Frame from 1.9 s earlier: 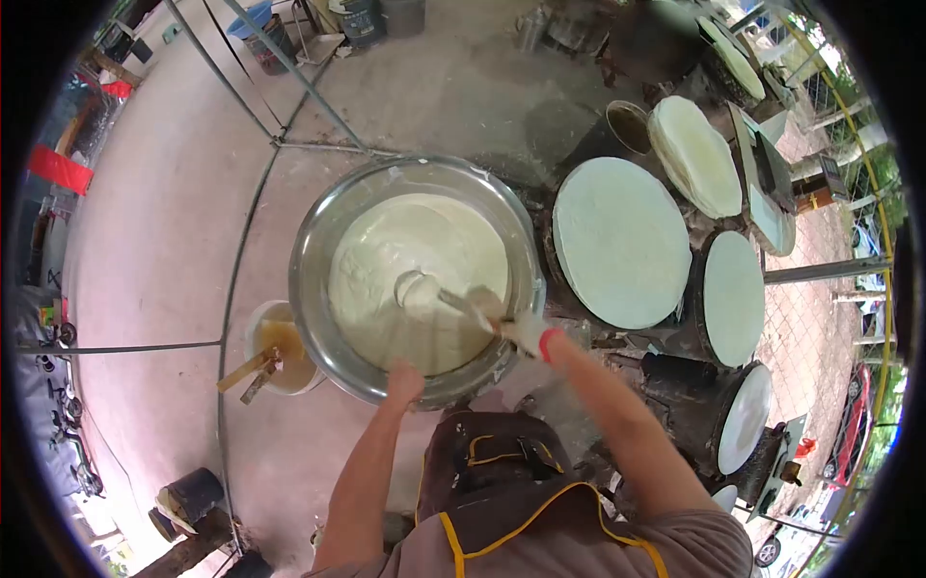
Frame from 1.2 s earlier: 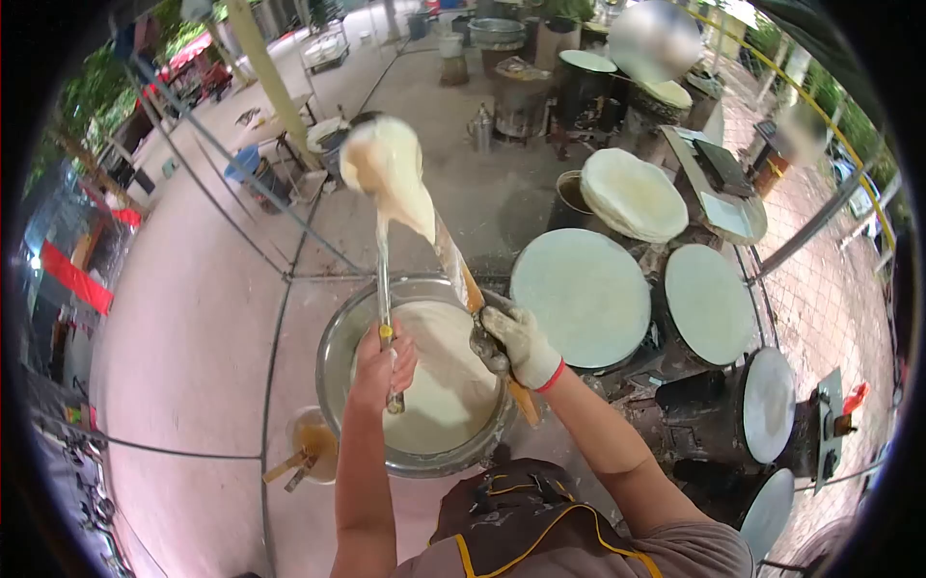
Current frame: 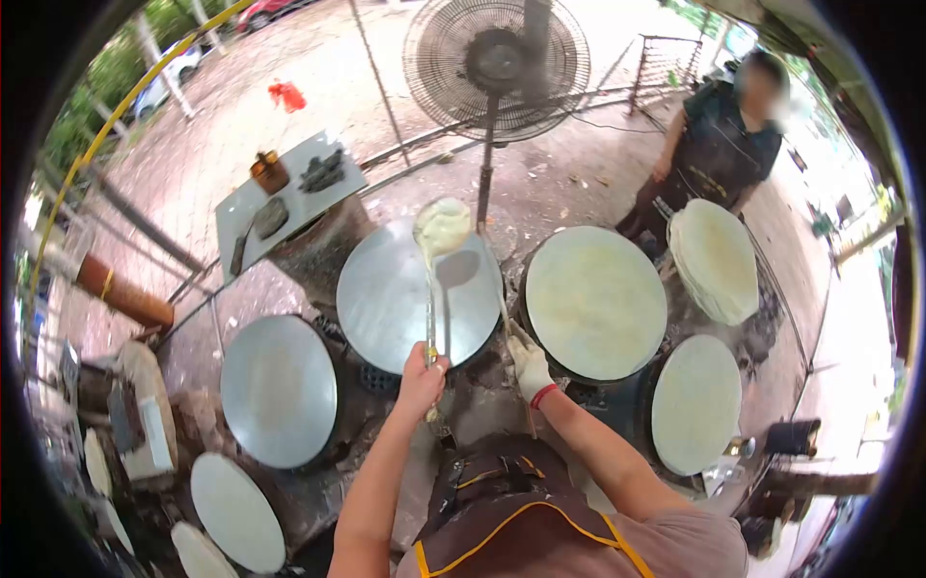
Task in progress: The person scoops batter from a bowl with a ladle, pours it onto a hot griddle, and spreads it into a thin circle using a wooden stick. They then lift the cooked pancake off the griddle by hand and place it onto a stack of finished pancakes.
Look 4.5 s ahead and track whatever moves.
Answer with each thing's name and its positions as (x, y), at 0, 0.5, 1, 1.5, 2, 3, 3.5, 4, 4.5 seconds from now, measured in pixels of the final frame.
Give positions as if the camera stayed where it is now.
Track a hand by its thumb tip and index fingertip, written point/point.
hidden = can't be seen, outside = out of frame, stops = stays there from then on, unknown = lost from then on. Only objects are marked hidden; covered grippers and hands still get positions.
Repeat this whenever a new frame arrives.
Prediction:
metal ladle: (431, 289) (415, 267) (376, 265) (354, 277) (341, 309) (314, 348) (379, 390) (394, 394) (343, 391)
wooden spreading stick: (508, 332) (466, 308) (470, 326) (431, 283) (456, 278) (432, 268) (468, 255) (435, 316) (472, 355)
left hand: (446, 362)/(438, 362) (401, 307)/(395, 300) (364, 306)/(357, 297) (323, 330)/(326, 301) (311, 374)/(311, 343) (349, 399)/(344, 392) (404, 456)/(386, 438) (420, 463)/(399, 443) (366, 463)/(349, 444)
right hand: (509, 342)/(508, 329) (470, 326)/(474, 319) (459, 320)/(461, 318) (440, 300)/(440, 297) (446, 287)/(447, 286) (440, 275)/(437, 279) (465, 268)/(463, 273) (463, 307)/(461, 313) (472, 381)/(470, 376)

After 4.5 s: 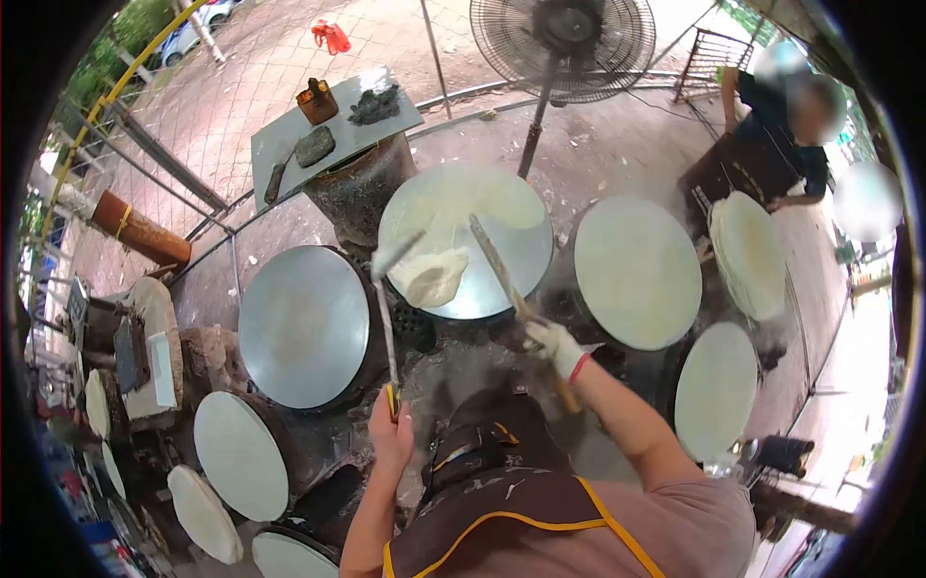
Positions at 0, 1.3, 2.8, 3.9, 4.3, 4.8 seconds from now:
metal ladle: (386, 325) (301, 428) (417, 376) (450, 348) (468, 295) (443, 332)
wooden spreading stick: (518, 303) (458, 351) (537, 288) (524, 246) (508, 325) (516, 324)
left hand: (401, 406)/(385, 383) (337, 484)/(333, 470) (430, 443)/(431, 429) (465, 393)/(464, 394) (494, 335)/(487, 339) (447, 380)/(455, 377)
right hand: (517, 329)/(513, 325) (463, 364)/(466, 361) (543, 289)/(544, 276) (537, 263)/(532, 259) (523, 333)/(516, 327) (526, 328)/(518, 317)

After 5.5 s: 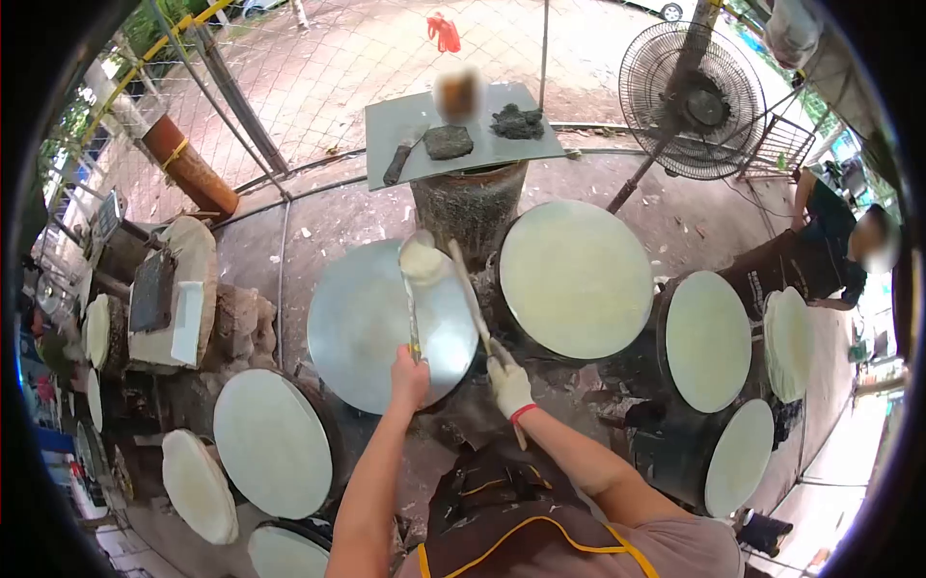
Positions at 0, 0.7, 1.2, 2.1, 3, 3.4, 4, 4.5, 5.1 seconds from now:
metal ladle: (411, 311) (338, 307) (316, 332) (280, 380) (309, 481) (331, 497) (333, 529) (314, 561) (317, 560)
wooden spreading stick: (482, 332) (432, 321) (388, 330) (408, 301) (388, 322) (411, 288) (450, 375) (385, 466) (425, 441)
left hand: (418, 359)/(411, 348) (332, 358)/(325, 339) (299, 389)/(297, 361) (325, 447)/(317, 431) (363, 499)/(358, 499) (386, 514)/(381, 512) (375, 558)/(376, 552) outside outside
right hand: (496, 359)/(498, 344) (435, 339)/(439, 333) (396, 343)/(400, 338) (411, 317)/(415, 312) (403, 314)/(403, 320) (424, 294)/(424, 301) (474, 398)/(468, 392) (377, 477)/(383, 467) (416, 452)/(422, 447)

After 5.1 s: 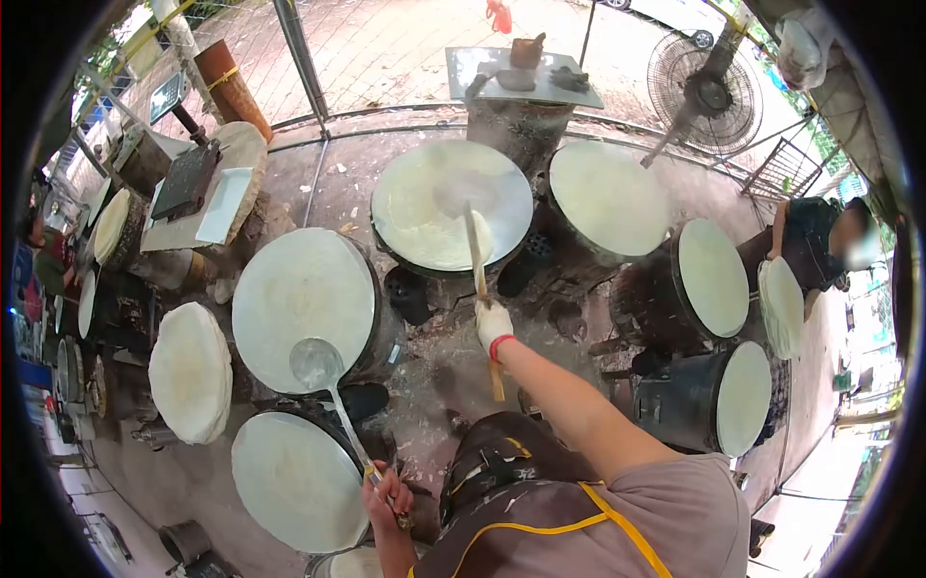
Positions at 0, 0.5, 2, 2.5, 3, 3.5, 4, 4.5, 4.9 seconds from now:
metal ladle: (343, 415) (420, 367) (462, 295) (459, 292) (485, 282) (474, 259) (484, 234) (404, 408) outside
wooden spreading stick: (482, 293) (531, 276) (544, 259) (517, 211) (508, 176) (517, 211) (555, 252) (467, 292) (249, 419)
left hand: (383, 478)/(382, 463) (455, 425)/(457, 413) (486, 354)/(482, 346) (482, 345)/(479, 339) (511, 324)/(510, 324) (507, 291)/(508, 300) (512, 273)/(520, 273) (443, 434)/(453, 438) outside
right hand: (473, 301)/(475, 304) (534, 292)/(531, 293) (557, 267)/(552, 259) (523, 217)/(522, 216) (512, 185)/(507, 186) (531, 211)/(523, 213) (549, 238)/(539, 239) (474, 318)/(471, 316) (274, 431)/(280, 416)

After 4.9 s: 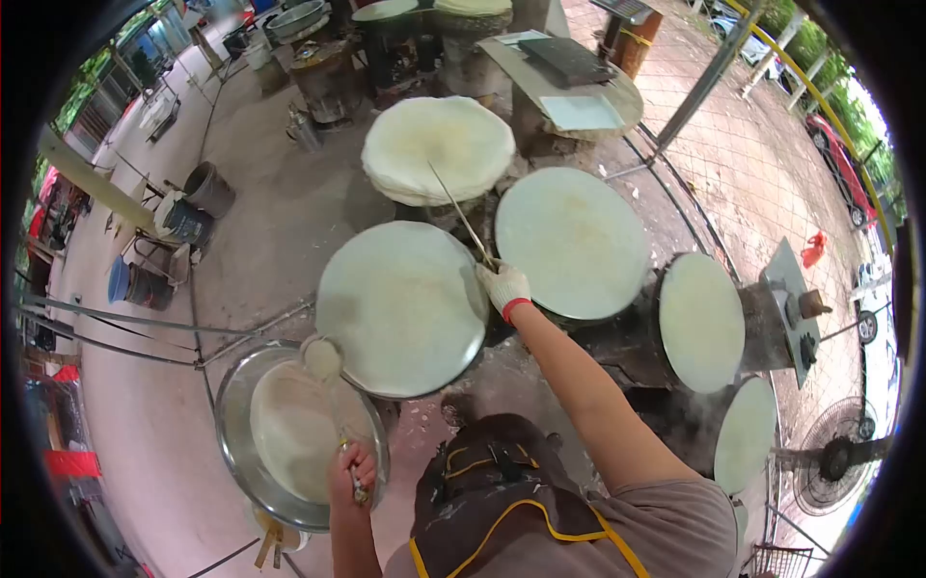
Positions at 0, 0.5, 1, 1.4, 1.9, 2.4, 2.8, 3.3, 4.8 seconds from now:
metal ladle: (334, 405) (281, 408) (417, 352) (432, 354) (347, 414) (323, 420) (313, 423) (310, 496) (309, 442)
wooden spreading stick: (475, 238) (481, 215) (648, 226) (654, 224) (560, 56) (414, 128) (405, 184) (313, 417) (421, 424)
thin round pancake: (401, 308) (405, 284) (401, 156) (401, 156) (401, 156) hidden hidden hidden hidden
thin round pancake: (572, 241) (572, 241) (572, 241) (569, 233) (500, 170) (433, 114) (437, 148) stops
left hand: (352, 445)/(352, 447) (296, 435)/(300, 446) (417, 399)/(427, 399) (434, 398)/(443, 394) (362, 441)/(365, 444) (348, 442)/(353, 452) (336, 445)/(339, 450) (328, 506)/(332, 508) (354, 495)/(352, 499)
right hand: (483, 272)/(491, 270) (476, 258)/(480, 261) (645, 247)/(650, 254) (638, 223)/(636, 227) (554, 91)/(555, 94) (449, 118)/(446, 116) (439, 187)/(442, 179) (346, 415)/(342, 400) (435, 435)/(427, 422)

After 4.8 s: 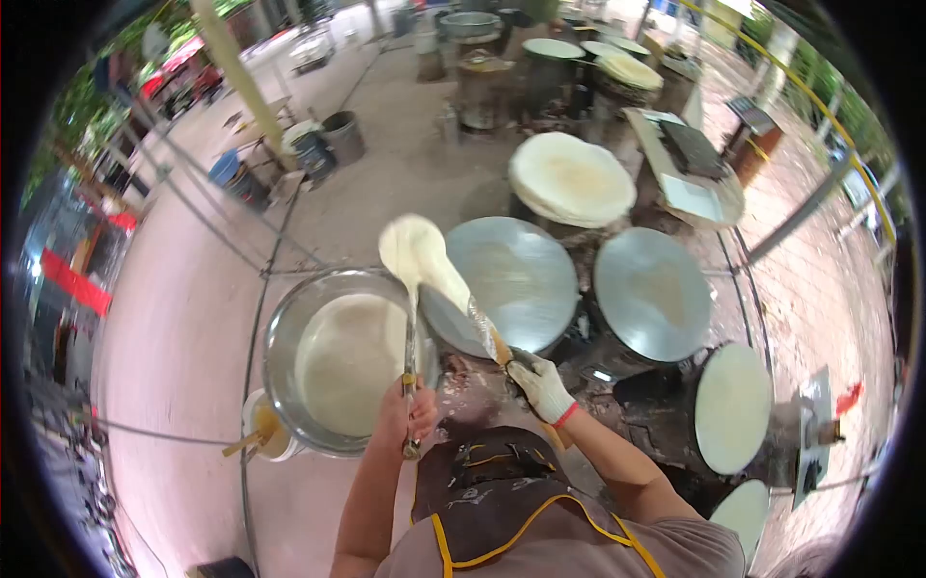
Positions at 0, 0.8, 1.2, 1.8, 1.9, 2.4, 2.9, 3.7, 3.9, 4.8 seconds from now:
metal ladle: (412, 318) (720, 297) (685, 301) (668, 262) (663, 252) (645, 247) (629, 247) (607, 238) (616, 241) (609, 334)
wooden spreading stick: (502, 354) (692, 394) (699, 351) (681, 319) (686, 315) (676, 305) (683, 287) (695, 287) (666, 292) (678, 313)
left hand: (420, 382)/(417, 385) (701, 326)/(699, 326) (668, 326)/(665, 317) (642, 278)/(642, 269) (636, 273)/(636, 264) (600, 260)/(618, 243) (582, 264)/(602, 245) (598, 290)/(595, 278) (617, 296)/(616, 290) (600, 391)/(593, 379)
right hand: (511, 365)/(505, 358) (694, 421)/(698, 407) (690, 374)/(695, 371) (682, 327)/(679, 327) (686, 331)/(683, 330) (677, 314)/(675, 315) (688, 303)/(684, 304) (689, 301)/(684, 301) (686, 309)/(678, 308) (699, 320)/(691, 325)

